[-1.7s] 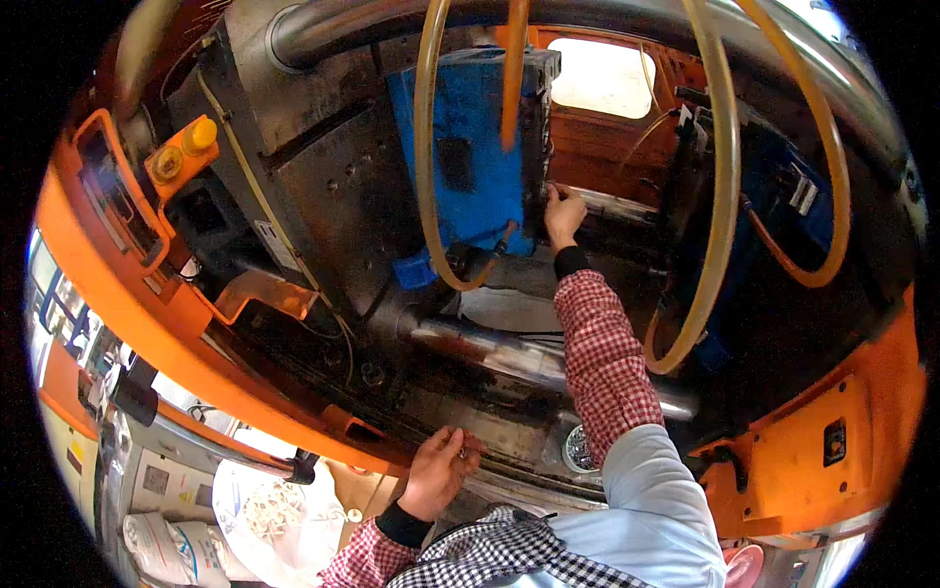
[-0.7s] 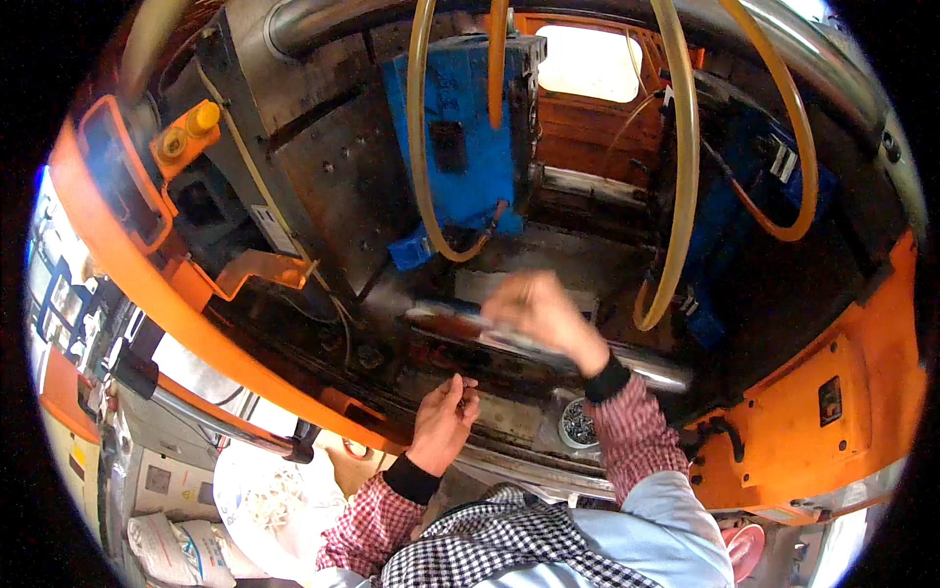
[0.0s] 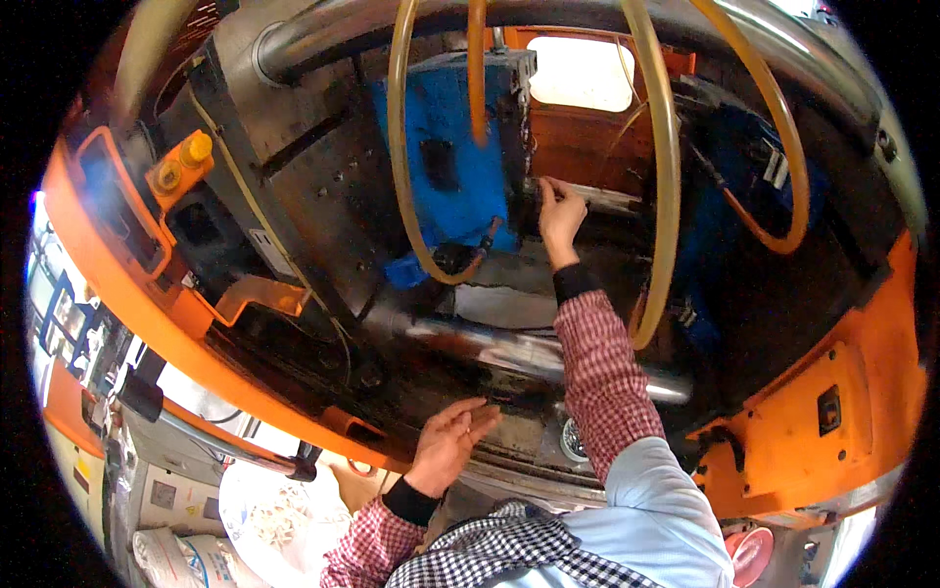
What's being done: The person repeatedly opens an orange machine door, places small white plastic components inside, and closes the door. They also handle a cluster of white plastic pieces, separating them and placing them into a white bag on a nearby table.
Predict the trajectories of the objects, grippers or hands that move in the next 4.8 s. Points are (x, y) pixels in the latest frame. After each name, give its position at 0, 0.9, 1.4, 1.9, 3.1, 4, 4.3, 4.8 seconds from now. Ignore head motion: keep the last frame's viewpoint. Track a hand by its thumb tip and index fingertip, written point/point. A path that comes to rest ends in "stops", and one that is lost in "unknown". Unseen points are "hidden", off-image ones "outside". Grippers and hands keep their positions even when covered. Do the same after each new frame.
handful of small metal inserts: hidden (457, 437) (494, 430) (473, 445) hidden hidden hidden hidden
left hand: (470, 412)/(484, 403) (455, 415)/(472, 417) (481, 405)/(499, 425) (463, 414)/(485, 426) (465, 416)/(476, 419) (460, 412)/(493, 428) (448, 419)/(479, 431) (448, 415)/(478, 427)
right hand: (544, 184)/(548, 185) (540, 175)/(537, 165) (494, 431)/(495, 415) (543, 236)/(543, 230) (539, 194)/(554, 157) (540, 172)/(542, 168) (526, 105)/(532, 106) (527, 116)/(528, 107)

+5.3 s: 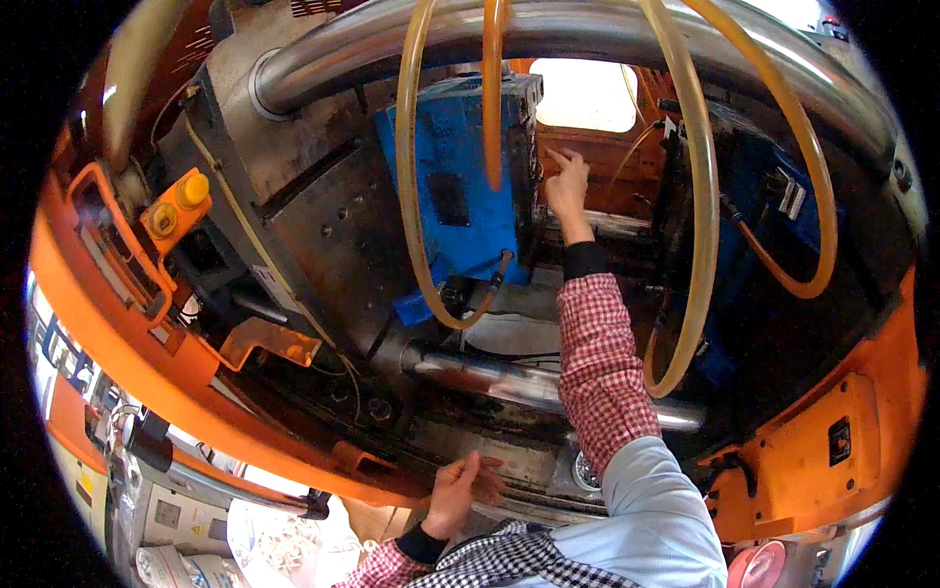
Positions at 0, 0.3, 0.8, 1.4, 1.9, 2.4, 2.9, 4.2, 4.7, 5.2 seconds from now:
orange sliding machine door: (169, 385) (169, 385) (168, 334) (454, 383) (451, 447) (337, 443) stops
white plastic sprue with molded parts: hidden hidden (355, 549) (355, 549) (355, 549) (355, 549) (341, 544) outside outside outside
left hand: (473, 454)/(499, 465) (446, 498)/(453, 496) (302, 478)/(312, 480) outside/(569, 576) outside/(744, 578) outside outside outside outside outside
right hand: (555, 180)/(542, 153) (536, 192)/(536, 161) (508, 367)/(512, 360) (512, 559)/(508, 548) (636, 545)/(640, 532) (446, 555)/(440, 545) (338, 538)/(341, 535) (337, 585)/outside (303, 583)/(296, 575) outside

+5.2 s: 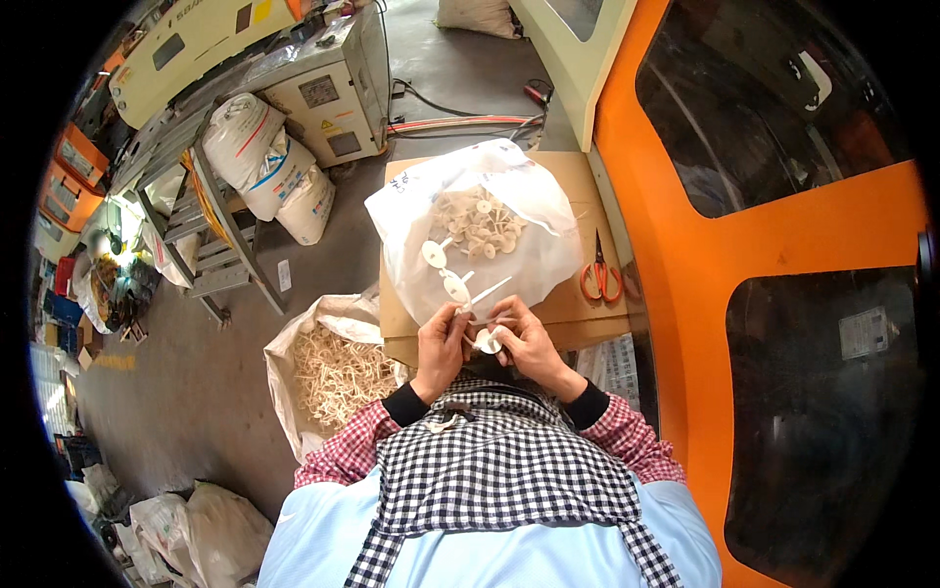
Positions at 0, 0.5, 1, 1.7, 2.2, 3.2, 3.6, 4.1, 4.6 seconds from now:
white plastic sprue with molded parts: (464, 303) (487, 330) (471, 307) (479, 333) (471, 330) (469, 319) (463, 309) (440, 297) (469, 311)
white plastic disc part: hidden hidden hidden hidden hidden (481, 329) (474, 325) (449, 317) (476, 351)
left hand: (463, 313)/(471, 319) (458, 331)/(465, 315) (454, 326)/(460, 316) (444, 342)/(463, 330) (459, 324)/(462, 318) (469, 336)/(473, 329) (463, 331)/(467, 324) (436, 319)/(446, 314) (458, 328)/(463, 323)
right hand: (492, 330)/(486, 329) (484, 298)/(476, 315) (489, 254)/(475, 246) (507, 327)/(505, 314) (494, 336)/(497, 323) (520, 352)/(514, 339) (505, 344)/(505, 344) (485, 284)/(479, 268) (491, 339)/(491, 339)

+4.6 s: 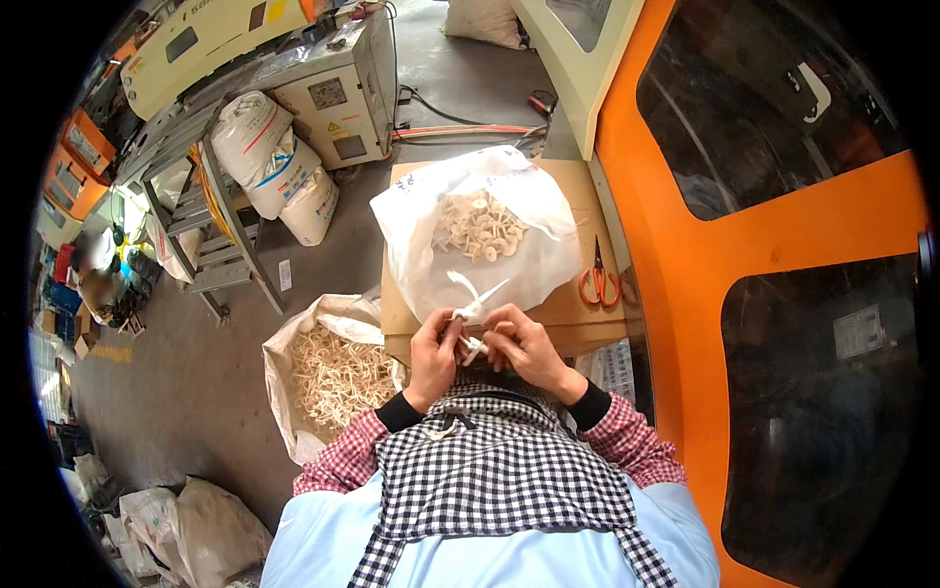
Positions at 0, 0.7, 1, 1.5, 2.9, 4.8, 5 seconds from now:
orange sliding machine door: (758, 279) (758, 279) (758, 279) (758, 279) (758, 279) (873, 353) (906, 362)
white plastic sprue with molded parts: (470, 306) (466, 309) (460, 312) (414, 355) hidden hidden hidden
white plastic disc part: (476, 347) (481, 344) (482, 345) (459, 310) hidden hidden hidden
left hand: (458, 324)/(464, 319) (465, 330)/(474, 329) (461, 333)/(467, 329) (395, 358)/(397, 343) (490, 384)/(486, 381) (632, 345)/(622, 360) (684, 365)/(671, 382)
right hand: (491, 335)/(491, 335) (489, 352)/(486, 335) (488, 342)/(484, 348) (469, 296)/(467, 309) (586, 281)/(586, 281) outside (718, 567)/(730, 574)

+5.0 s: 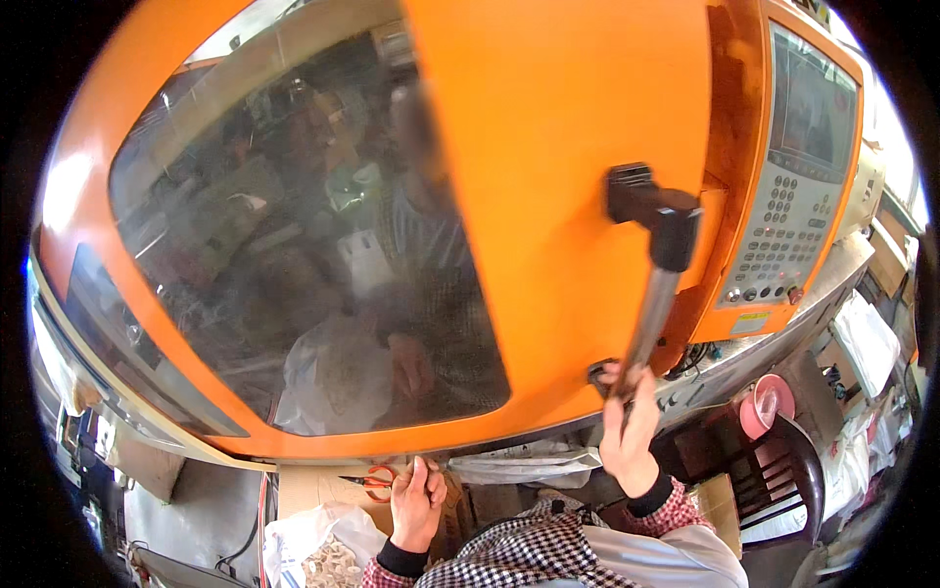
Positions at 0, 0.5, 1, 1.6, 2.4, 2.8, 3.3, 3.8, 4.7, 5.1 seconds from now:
orange sliding machine door: (352, 235) (275, 217) (198, 274) (245, 283) stops
white plastic sprue with molded parts: hidden hidden (458, 161) (417, 175) (436, 169) (480, 447) (389, 544) (399, 537) stops
left hand: (416, 458)/(432, 469) (405, 443)/(415, 445) (338, 456)/(349, 461) (368, 502)/(381, 499) (426, 522)/(434, 516) (433, 569)/(439, 564) (416, 557)/(431, 554) (472, 394)/(487, 404) (461, 372)/(474, 374) (456, 374)/(468, 375)
right hand: (620, 390)/(635, 364) (519, 348)/(513, 344) (481, 258)/(479, 258) (442, 167)/(435, 173) (462, 164)/(459, 170) (518, 401)/(510, 400) (420, 544)/(408, 536) (499, 395)/(491, 390) (423, 204)/(427, 203) (424, 209)/(421, 201)

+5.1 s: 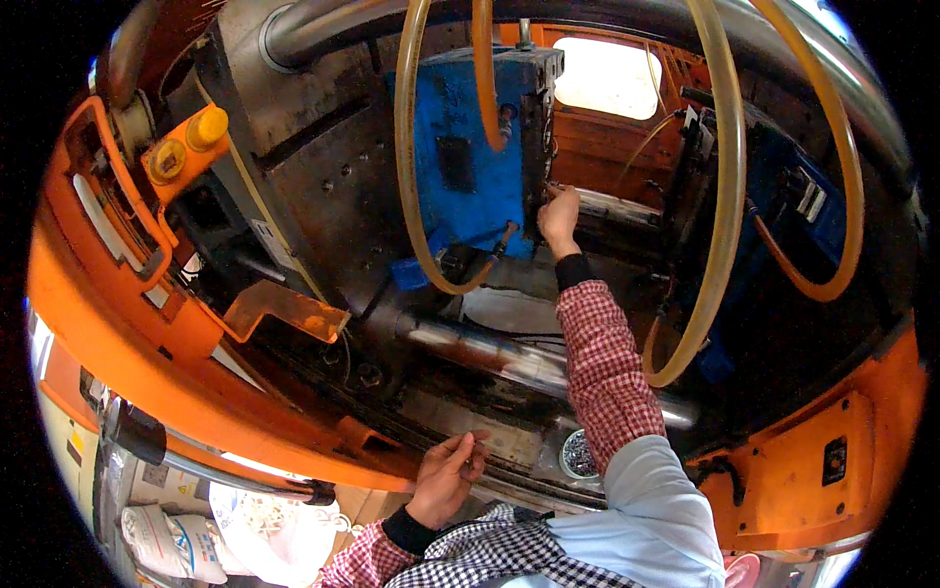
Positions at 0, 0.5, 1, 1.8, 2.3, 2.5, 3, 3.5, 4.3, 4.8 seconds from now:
handful of small metal inserts: (468, 463) (480, 433) (478, 442) (476, 455) (473, 451) (485, 447) (487, 450) hidden hidden hidden
left hand: (471, 435)/(484, 439) (470, 407)/(483, 420) (467, 400)/(493, 409) (471, 429)/(493, 433) (472, 430)/(490, 423) (467, 424)/(493, 421) (458, 415)/(497, 415) (466, 453)/(498, 450) (476, 460)/(490, 447) (330, 558)/(302, 539)
right hand: (552, 196)/(553, 184) (487, 405)/(485, 389) (523, 339)/(520, 331) (554, 171)/(572, 152) (504, 309)/(506, 290) (486, 453)/(485, 439) (504, 436)/(504, 428) (564, 141)/(568, 140) (553, 143)/(558, 134) (550, 157)/(554, 136)

